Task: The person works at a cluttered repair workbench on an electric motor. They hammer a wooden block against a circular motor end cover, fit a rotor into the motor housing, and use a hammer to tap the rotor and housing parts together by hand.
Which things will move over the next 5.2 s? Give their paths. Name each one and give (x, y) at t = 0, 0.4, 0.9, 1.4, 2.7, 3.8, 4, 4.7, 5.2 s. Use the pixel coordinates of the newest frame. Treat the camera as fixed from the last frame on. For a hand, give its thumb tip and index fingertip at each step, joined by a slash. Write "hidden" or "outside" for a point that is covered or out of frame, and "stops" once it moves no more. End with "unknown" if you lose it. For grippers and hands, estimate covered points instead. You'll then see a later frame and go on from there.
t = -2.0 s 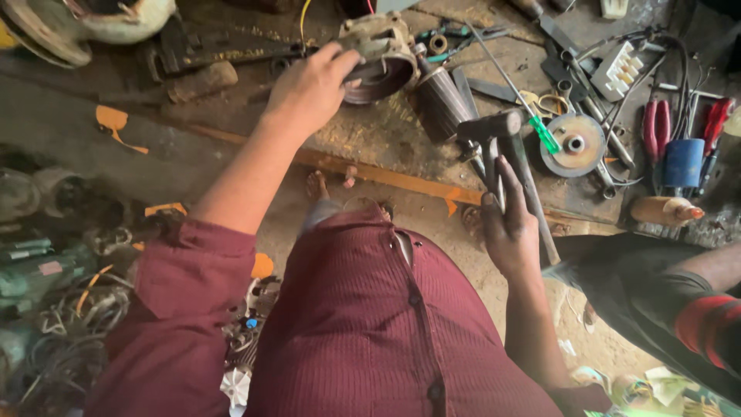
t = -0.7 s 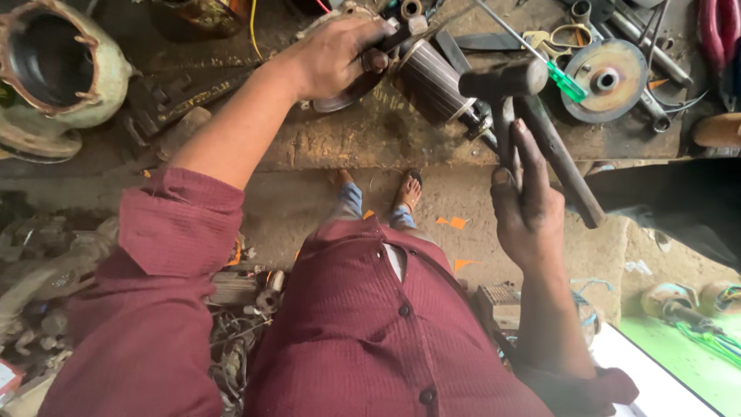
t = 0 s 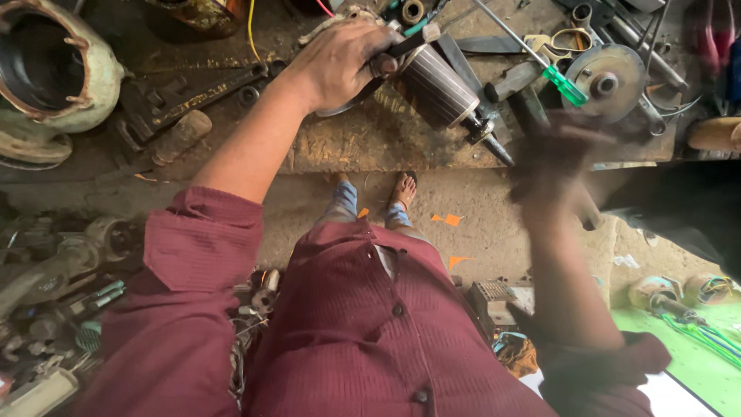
metal-handled sledge hammer: (562, 141) (445, 88) (450, 80) (456, 71) hidden (505, 120) (499, 120) (504, 111) (476, 120)
dark steel chisel: (412, 42) (399, 35) (402, 35) (381, 29) (389, 36) (325, 78) (353, 63) (355, 109) (332, 99)
circular motor end cover: (351, 64) (341, 67) (343, 67) (332, 69) (333, 69) (334, 71) (335, 91) (316, 108) (321, 100)
left hand: (391, 67)/(392, 41) (384, 62)/(382, 34) (387, 60)/(384, 33) (368, 58)/(367, 32) (377, 62)/(374, 33) (320, 102)/(294, 61) (335, 103)/(311, 54) (337, 136)/(354, 91) (331, 113)/(337, 84)
right hand: (543, 145)/(577, 84) (455, 158)/(465, 112) (632, 116)/(695, 57) (466, 153)/(477, 100) (628, 111)/(683, 50) (508, 191)/(520, 145) (508, 191)/(516, 142) (514, 188)/(526, 136) (493, 192)/(499, 142)

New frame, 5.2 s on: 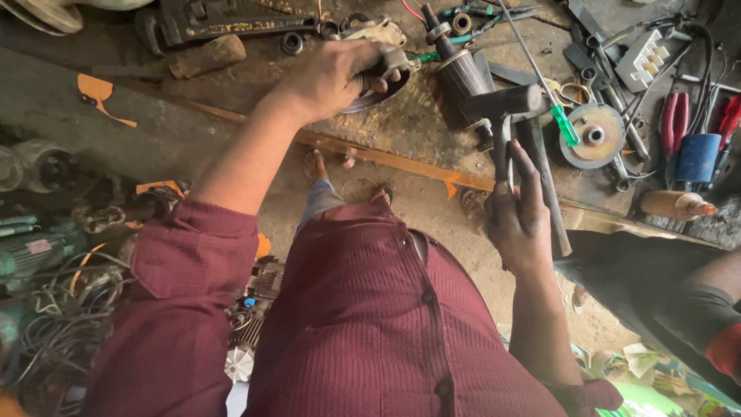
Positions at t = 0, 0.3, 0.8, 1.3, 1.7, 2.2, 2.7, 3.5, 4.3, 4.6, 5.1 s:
metal-handled sledge hammer: (502, 120) (507, 109) (510, 80) (671, 205) (470, 98) (508, 83) (517, 78) (532, 69) (514, 68) (620, 38) (477, 69)
dark steel chisel: (383, 65) (398, 76) (410, 62) (409, 64) (402, 52) (406, 55) (407, 61) (404, 51) (406, 45) (407, 45) (400, 33)
circular motor end cover: (373, 63) (371, 61) (374, 62) (374, 61) (371, 54) (371, 56) (371, 57) (368, 52) (369, 49) (370, 49) (364, 44)
left hand: (376, 78)/(394, 52) (392, 87)/(412, 59) (399, 77)/(410, 52) (397, 76)/(409, 54) (393, 71)/(401, 54) (398, 72)/(401, 61) (399, 78)/(407, 57) (393, 63)/(401, 46) (394, 62)/(405, 39) (395, 60)/(407, 41) (395, 54)/(397, 35)
right hand: (501, 187)/(516, 146) (506, 182)/(522, 142) (512, 165)/(530, 118) (595, 165)/(642, 117) (476, 172)/(489, 127) (501, 162)/(523, 118) (708, 262)/outside (508, 157)/(543, 111) (501, 153)/(532, 107) (584, 145)/(630, 103) (483, 148)/(500, 102)

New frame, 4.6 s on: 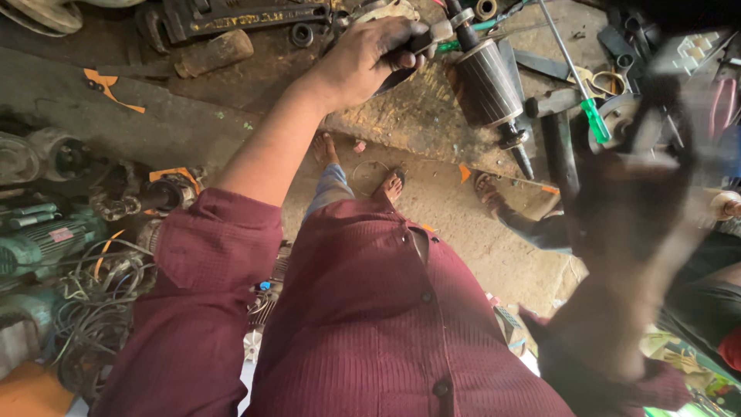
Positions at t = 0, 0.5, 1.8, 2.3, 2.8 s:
metal-handled sledge hammer: (671, 41) (503, 70) (504, 150) (503, 140) (484, 142)
dark steel chisel: (425, 39) (417, 27) (369, 75) (396, 78) (378, 86)
circular motor end cover: (384, 44) (379, 40) (342, 67) (353, 69) (348, 65)
left hand: (412, 55)/(425, 35) (411, 49)/(415, 28) (370, 93)/(351, 55) (388, 99)/(398, 74) (349, 95)/(382, 70)
right hand: (620, 159)/(677, 113) (507, 155)/(527, 107) (500, 207)/(516, 171) (496, 200)/(513, 162) (486, 202)/(501, 164)

